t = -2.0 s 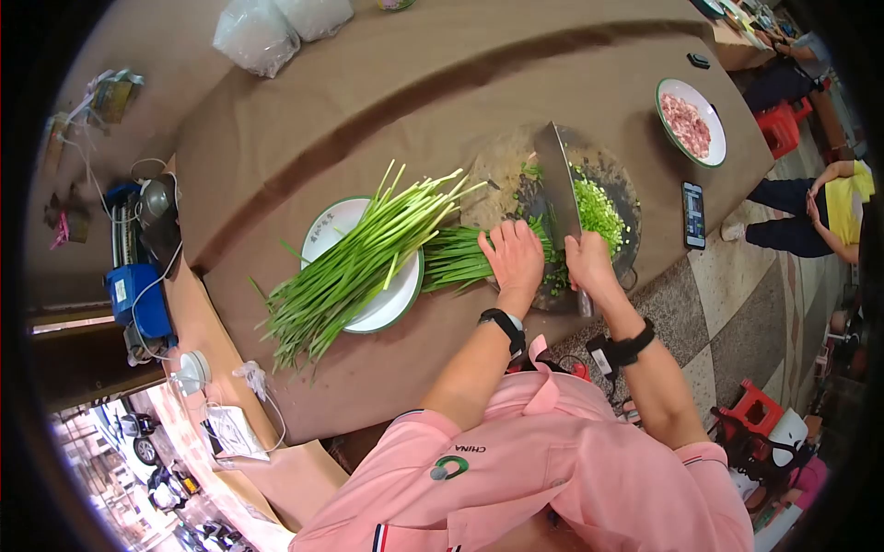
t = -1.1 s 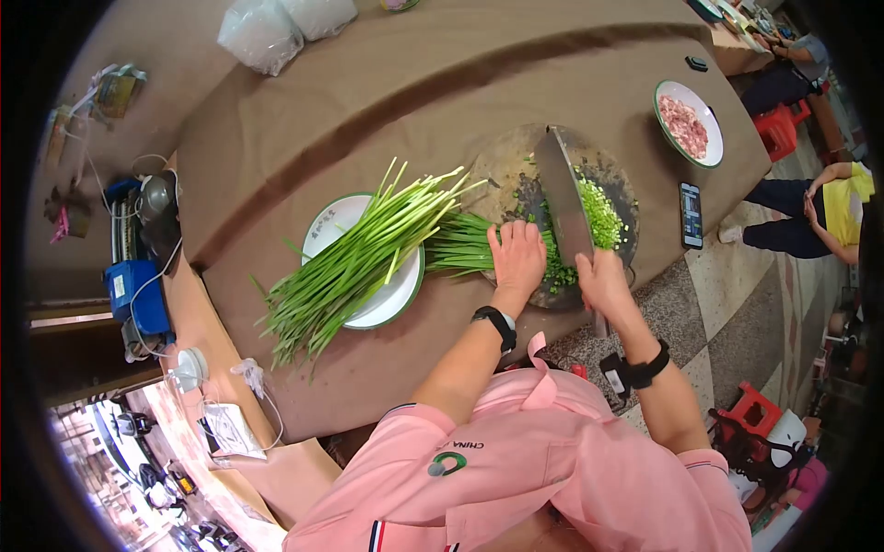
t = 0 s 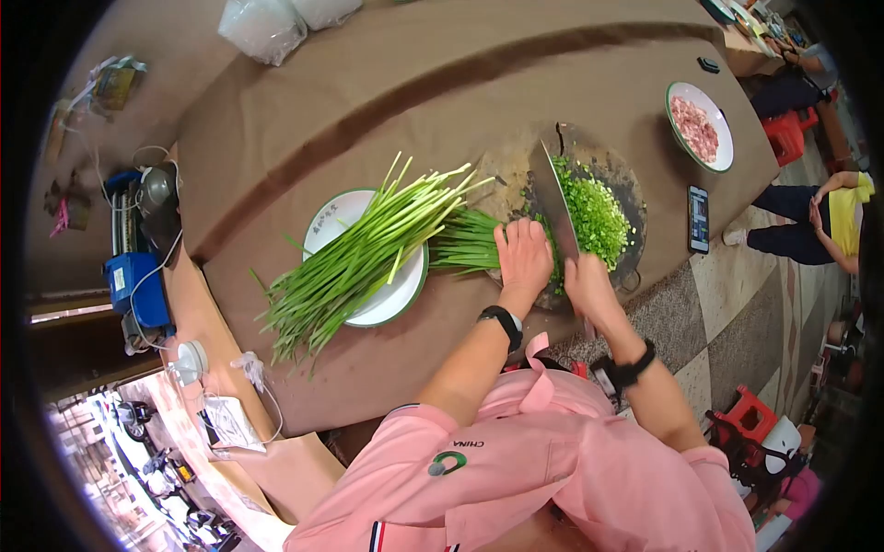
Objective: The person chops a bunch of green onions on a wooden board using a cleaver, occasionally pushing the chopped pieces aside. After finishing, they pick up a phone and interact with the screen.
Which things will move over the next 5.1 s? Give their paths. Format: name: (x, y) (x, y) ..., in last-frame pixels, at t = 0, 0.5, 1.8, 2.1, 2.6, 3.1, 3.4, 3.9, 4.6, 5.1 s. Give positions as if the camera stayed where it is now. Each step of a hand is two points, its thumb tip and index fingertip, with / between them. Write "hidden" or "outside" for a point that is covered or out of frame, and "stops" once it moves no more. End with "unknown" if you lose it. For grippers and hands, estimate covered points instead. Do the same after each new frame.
steel cleaver: (555, 210) (578, 230) (560, 221) (551, 181) (570, 228) (565, 184) (555, 222) (554, 179) (550, 213) (546, 206)
left hand: (543, 237)/(537, 232) (542, 231)/(535, 223) (541, 233)/(534, 227) (540, 233)/(534, 229) (534, 227)/(526, 225) (534, 227)/(527, 225) (534, 230)/(527, 225) (534, 227)/(527, 225) (526, 232)/(521, 228) (526, 234)/(522, 228)
right hand: (566, 262)/(572, 274) (585, 279)/(586, 302) (578, 274)/(585, 288) (560, 233)/(567, 246) (575, 278)/(577, 303) (572, 233)/(574, 256) (572, 270)/(580, 287) (567, 229)/(573, 254) (558, 267)/(564, 285) (553, 253)/(558, 275)

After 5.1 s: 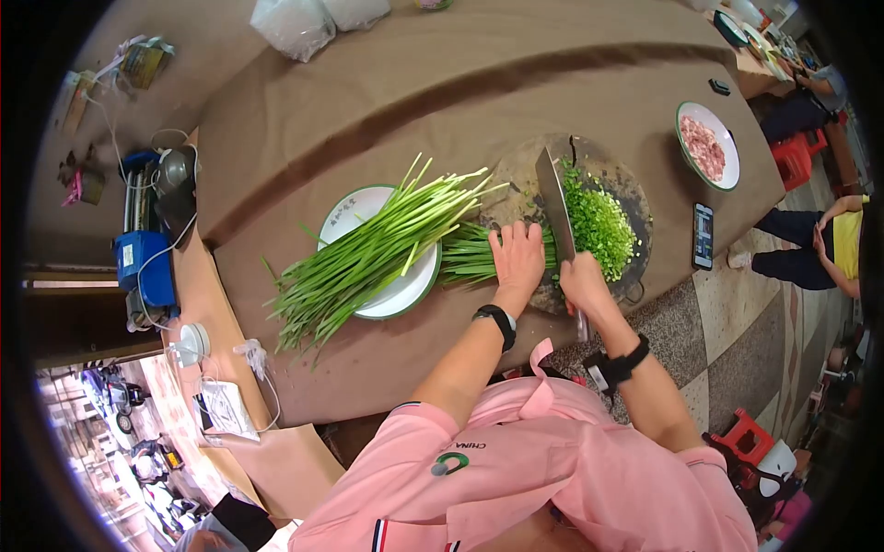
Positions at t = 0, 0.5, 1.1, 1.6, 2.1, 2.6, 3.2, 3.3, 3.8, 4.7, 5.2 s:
steel cleaver: (557, 213) (560, 217) (565, 201) (553, 182) (556, 218) (560, 225) (550, 179) (567, 197) (567, 247) (557, 226) (536, 171)
left hand: (537, 239)/(533, 233) (545, 245)/(541, 241) (545, 240)/(538, 237) (543, 243)/(538, 237) (539, 240)/(533, 235) (539, 236)/(533, 234) (539, 238)/(533, 235) (538, 235)/(532, 233) (522, 226)/(515, 226) (535, 239)/(531, 225) (533, 244)/(533, 229)
right hand: (562, 258)/(565, 280) (576, 263)/(584, 286) (579, 253)/(585, 279) (566, 227)/(571, 251) (565, 267)/(567, 288) (572, 275)/(578, 303) (562, 228)/(565, 252) (576, 247)/(580, 273) (580, 296)/(587, 320) (573, 278)/(581, 300) (552, 218)/(558, 243)

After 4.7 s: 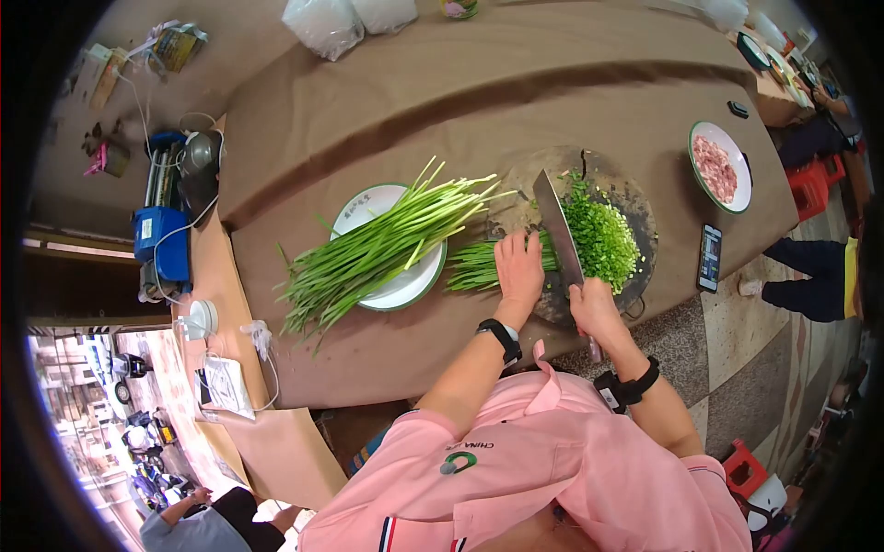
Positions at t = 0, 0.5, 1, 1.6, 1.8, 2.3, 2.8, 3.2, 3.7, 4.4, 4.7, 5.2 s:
steel cleaver: (559, 235) (543, 180) (558, 226) (576, 218) (566, 241) (567, 195) (580, 239) (577, 244) (556, 237) (569, 206) (564, 237) (563, 207)
left hand: (539, 247)/(535, 233) (536, 252)/(537, 236) (544, 253)/(541, 244) (541, 250)/(535, 245) (541, 249)/(535, 245) (540, 249)/(535, 247) (522, 240)/(524, 235) (534, 275)/(531, 244) stops
right hand: (572, 287)/(578, 309) (555, 227)/(560, 251) (572, 278)/(578, 298) (579, 266)/(582, 295) (569, 293)/(570, 323) (569, 238)/(568, 260) (586, 288)/(591, 314) (584, 291)/(589, 318) (571, 286)/(578, 311) (573, 246)/(579, 273) (569, 282)/(575, 311) (571, 249)/(578, 277)

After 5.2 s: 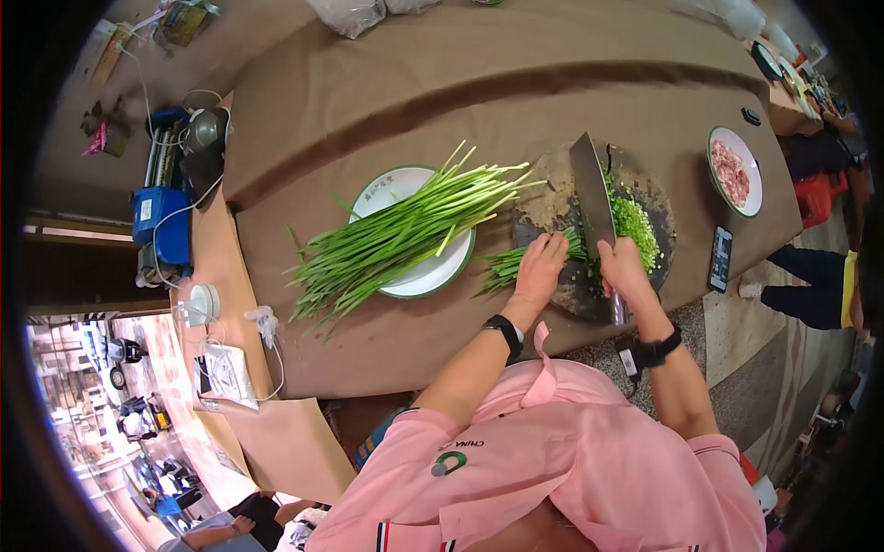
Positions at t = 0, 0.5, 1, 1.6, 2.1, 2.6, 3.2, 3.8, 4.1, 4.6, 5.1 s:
steel cleaver: (594, 200) (569, 205) (584, 209) (581, 207) (576, 206) (577, 202) (579, 200) (578, 201) (577, 200) (573, 206) (599, 223)
left hand: (561, 260)/(566, 239) (562, 261)/(568, 243) (561, 259)/(568, 241) (562, 259)/(568, 243) (559, 261)/(565, 245) (554, 267)/(554, 251) (554, 268)/(552, 252) (557, 266)/(558, 249) (554, 265)/(555, 251) (558, 261)/(565, 244) (561, 261)/(568, 241)
right hand: (600, 242)/(605, 270) (582, 250)/(587, 270) (590, 255)/(593, 279) (584, 256)/(581, 273) (579, 261)/(589, 240) (581, 264)/(588, 244) (584, 265)/(591, 244) (583, 265)/(589, 242) (582, 264)/(588, 243) (577, 260)/(585, 243) (608, 271)/(607, 264)

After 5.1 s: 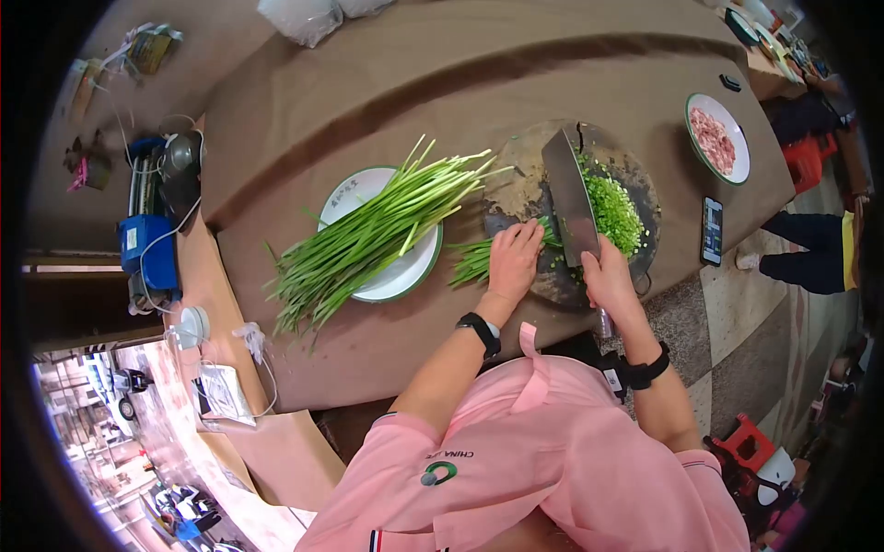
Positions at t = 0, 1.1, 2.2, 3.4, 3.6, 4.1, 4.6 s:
steel cleaver: (572, 204) (570, 187) (544, 178) (550, 209) (541, 180) (557, 222) (548, 210)
left hand: (537, 248)/(541, 227) (530, 253)/(538, 228) (535, 260)/(544, 235) (542, 252)/(540, 241) stops
right hand: (586, 255)/(585, 247) (580, 238)/(579, 229) (558, 228)/(563, 229) (559, 258)/(565, 262) (554, 227)/(558, 233) (572, 273)/(575, 274) (560, 261)/(566, 267)

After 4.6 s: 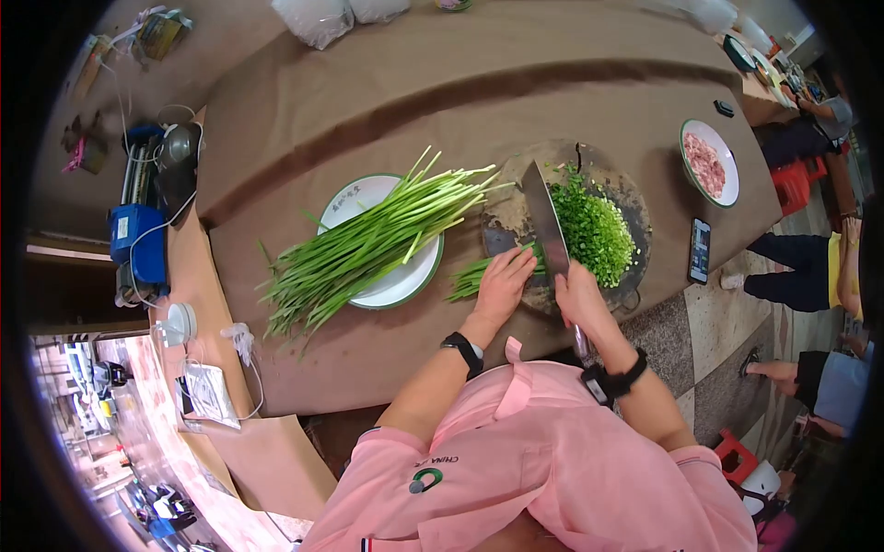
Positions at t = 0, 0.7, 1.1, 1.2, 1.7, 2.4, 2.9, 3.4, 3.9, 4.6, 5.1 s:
steel cleaver: (547, 226) (557, 230) (555, 231) (553, 224) (567, 218) (551, 205) (548, 189) (630, 216) (557, 231) (550, 210) (625, 243)
right hand: (557, 275)/(562, 281) (570, 280)/(574, 284) (567, 279)/(572, 285) (562, 272)/(566, 278) (576, 267)/(580, 276) (561, 251)/(567, 260) (557, 233)/(560, 246) (622, 262)/(623, 268) (570, 281)/(574, 291) (561, 258)/(567, 272) (617, 289)/(617, 298)

